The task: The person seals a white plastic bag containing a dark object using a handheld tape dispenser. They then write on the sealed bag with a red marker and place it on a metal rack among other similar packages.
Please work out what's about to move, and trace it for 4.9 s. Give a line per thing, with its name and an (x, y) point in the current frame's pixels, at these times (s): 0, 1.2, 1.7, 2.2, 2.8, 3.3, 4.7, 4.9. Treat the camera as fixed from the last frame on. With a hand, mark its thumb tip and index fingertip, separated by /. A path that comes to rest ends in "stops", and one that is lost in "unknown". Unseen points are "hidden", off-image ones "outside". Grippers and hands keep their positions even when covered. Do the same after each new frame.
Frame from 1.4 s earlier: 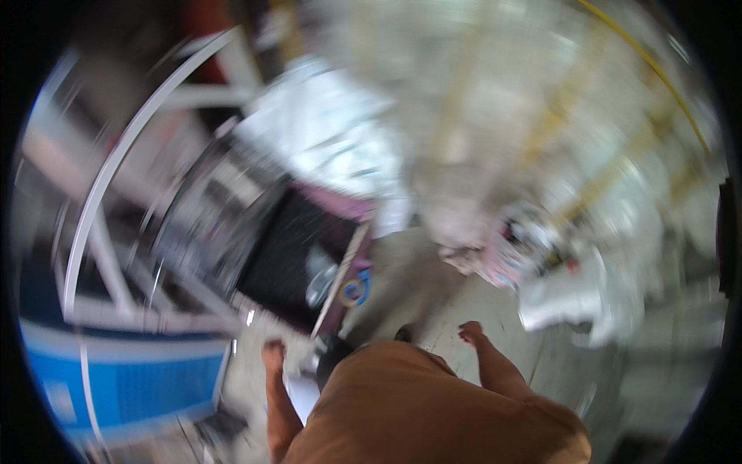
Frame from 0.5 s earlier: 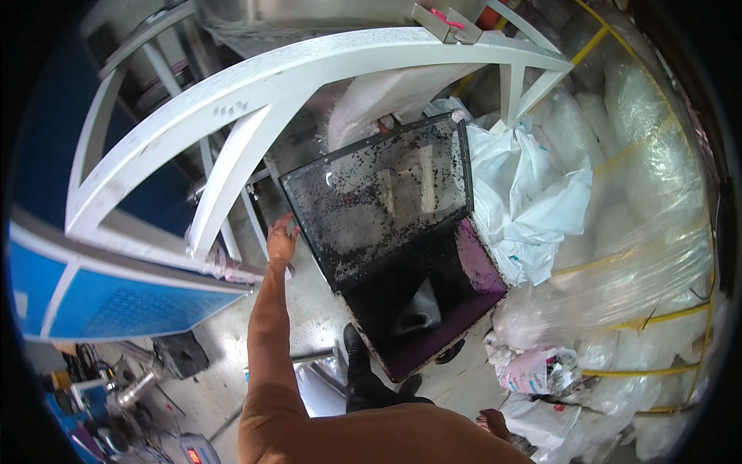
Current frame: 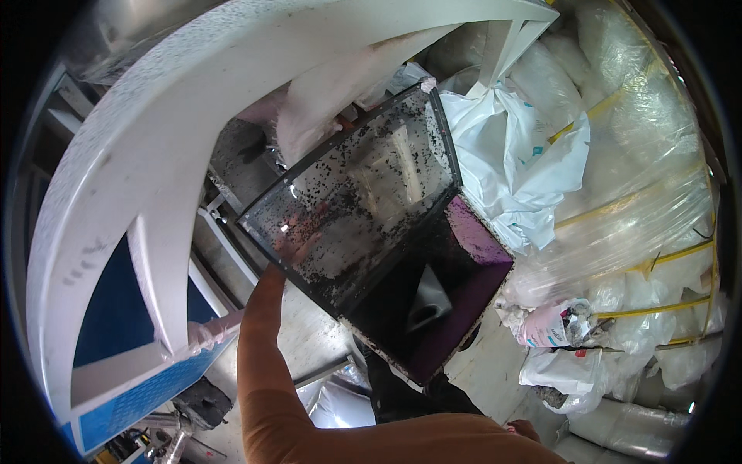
white-barrelled red marker: hidden (291, 335) (451, 426) (504, 445) outside outside outside outside
red marker cap: hidden (296, 352) (454, 437) (503, 455) outside outside outside outside
left hand: (316, 236)/(313, 221) (298, 345)/(295, 341) (420, 407)/(419, 400) (478, 427)/(474, 422) outside outside outside outside
right hand: (508, 423)/(507, 424) (507, 385)/(505, 385) (474, 367)/(471, 368) (473, 409)/(472, 410) (465, 435)/(467, 437) (449, 453)/(449, 451) outside outside

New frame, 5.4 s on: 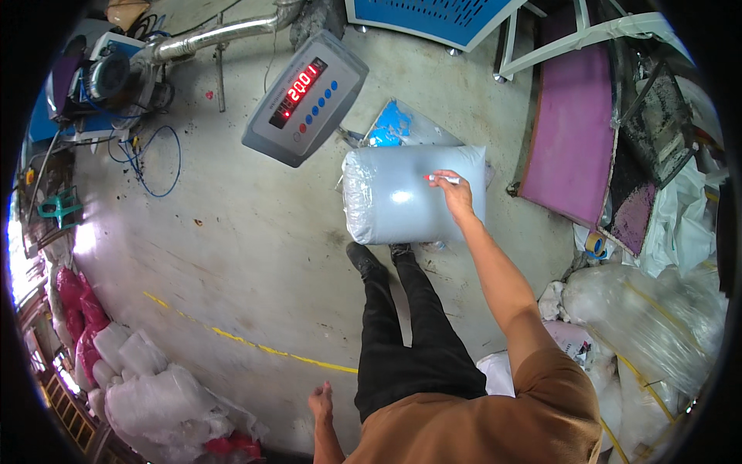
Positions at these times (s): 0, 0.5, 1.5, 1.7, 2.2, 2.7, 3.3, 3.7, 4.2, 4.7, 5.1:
white-barrelled red marker: (444, 179) (442, 179) (401, 163) (401, 173) (401, 167) (410, 166) (419, 168) (423, 166) (425, 170) (431, 169) (433, 168)
right hand: (437, 179)/(435, 176) (435, 178)/(434, 175) (393, 165)/(394, 164) (393, 174)/(393, 173) (395, 166)/(394, 166) (403, 165)/(402, 166) (411, 165)/(411, 167) (415, 164)/(414, 165) (417, 167)/(416, 169) (425, 165)/(424, 167) (426, 167)/(425, 168)

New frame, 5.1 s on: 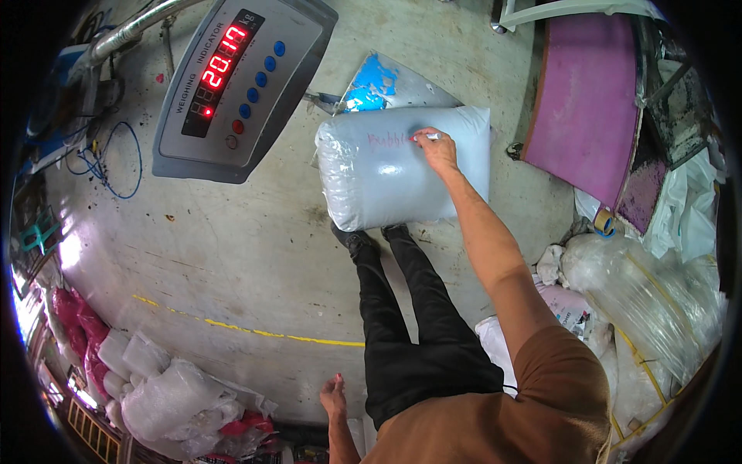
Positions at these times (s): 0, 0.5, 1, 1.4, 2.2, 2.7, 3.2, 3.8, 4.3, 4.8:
white-barrelled red marker: (428, 137) (451, 134) (446, 138) (444, 131) (442, 137) (454, 134) (455, 139) (463, 139) (451, 155) (400, 163)
right hand: (419, 136)/(418, 136) (442, 128)/(439, 128) (439, 134)/(435, 135) (436, 129)/(433, 128) (436, 135)/(434, 136) (447, 133)/(444, 134) (450, 135)/(448, 137) (456, 135)/(455, 137) (444, 149)/(440, 149) (391, 163)/(389, 161)

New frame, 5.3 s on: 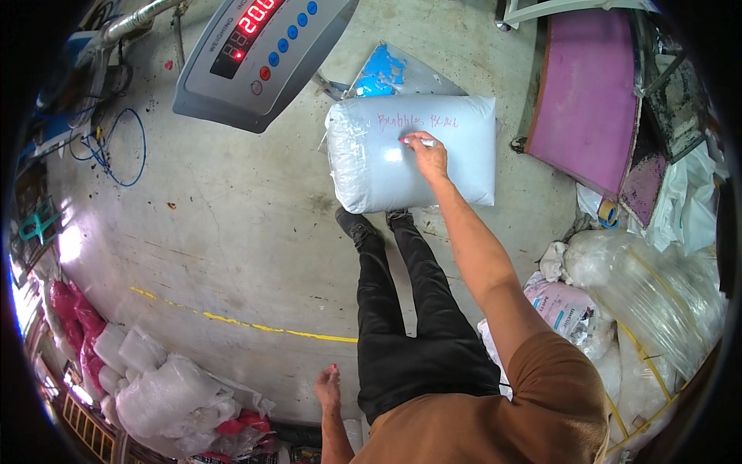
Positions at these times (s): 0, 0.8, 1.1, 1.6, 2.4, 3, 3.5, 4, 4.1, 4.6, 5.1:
white-barrelled red marker: (420, 143) (414, 142) (418, 146) (428, 142) (445, 140) (455, 146) (417, 162) (421, 163) (425, 161) (434, 162) (441, 159)
right hand: (412, 139)/(409, 138) (406, 140)/(404, 140) (411, 143)/(408, 143) (420, 140)/(417, 140) (439, 138)/(435, 138) (448, 143)/(444, 142) (408, 161)/(406, 160) (414, 161)/(412, 159) (415, 161)/(413, 160) (426, 158)/(423, 157) (434, 155)/(431, 156)

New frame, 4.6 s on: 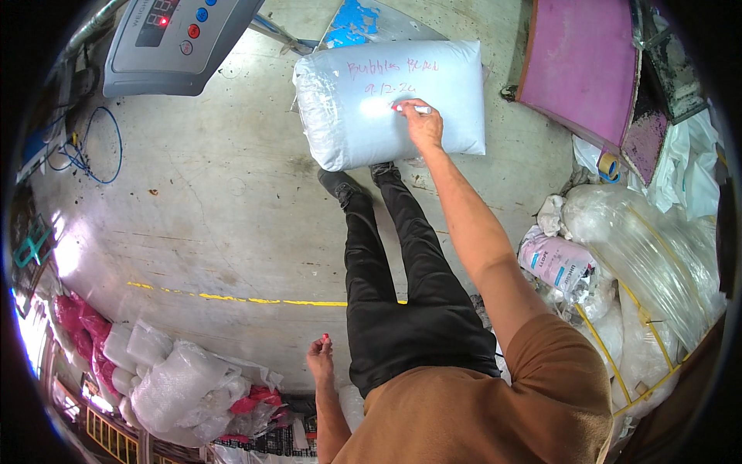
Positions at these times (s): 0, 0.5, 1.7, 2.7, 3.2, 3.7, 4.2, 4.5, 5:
white-barrelled red marker: (414, 109) (422, 106) (447, 105) (472, 139) (533, 359) outside (598, 440) (642, 381) (682, 313)
red marker cap: (326, 338) (325, 339) (322, 335) (315, 312) (429, 444) outside (573, 442) (631, 387) (672, 320)
left hand: (328, 340)/(328, 342) (328, 339)/(327, 342) (324, 337)/(324, 339) (317, 316)/(314, 312) (391, 359)/(375, 342) (455, 425)/(446, 418) (542, 399)/(544, 391) (612, 338)/(614, 324) (654, 271)/(652, 260)
right hand: (404, 104)/(402, 105) (414, 101)/(410, 102) (440, 99)/(436, 99) (459, 131)/(455, 130) (491, 269)/(482, 257) (512, 407)/(505, 397) (575, 388)/(570, 380) (627, 330)/(628, 316) (620, 233)/(618, 236)

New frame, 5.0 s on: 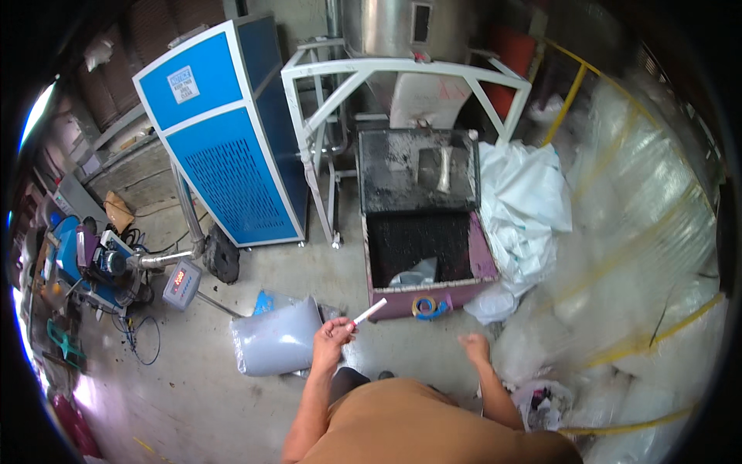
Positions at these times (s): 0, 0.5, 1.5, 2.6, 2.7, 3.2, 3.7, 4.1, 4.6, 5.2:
white-barrelled red marker: (370, 311) (378, 228) (400, 208) (397, 211) (397, 211) (397, 211) (397, 211) (397, 211) (397, 211) hidden
red marker cap: (350, 326) (364, 239) (387, 209) (386, 211) (386, 211) (386, 211) (386, 211) (386, 211) (386, 211) hidden
left hand: (354, 325)/(354, 322) (362, 250)/(365, 251) (386, 221)/(384, 221) (298, 385)/(294, 386) (303, 390)/(295, 391) outside outside outside (246, 455)/(250, 457) (220, 365)/(225, 372)
right hand: (460, 341)/(465, 345) (458, 390)/(459, 392) (435, 399)/(436, 412) (488, 325)/(490, 331) (476, 322)/(479, 326) (424, 342)/(427, 344) (356, 346)/(361, 347) (326, 354)/(334, 353) (302, 359)/(312, 360) (316, 355)/(327, 359)

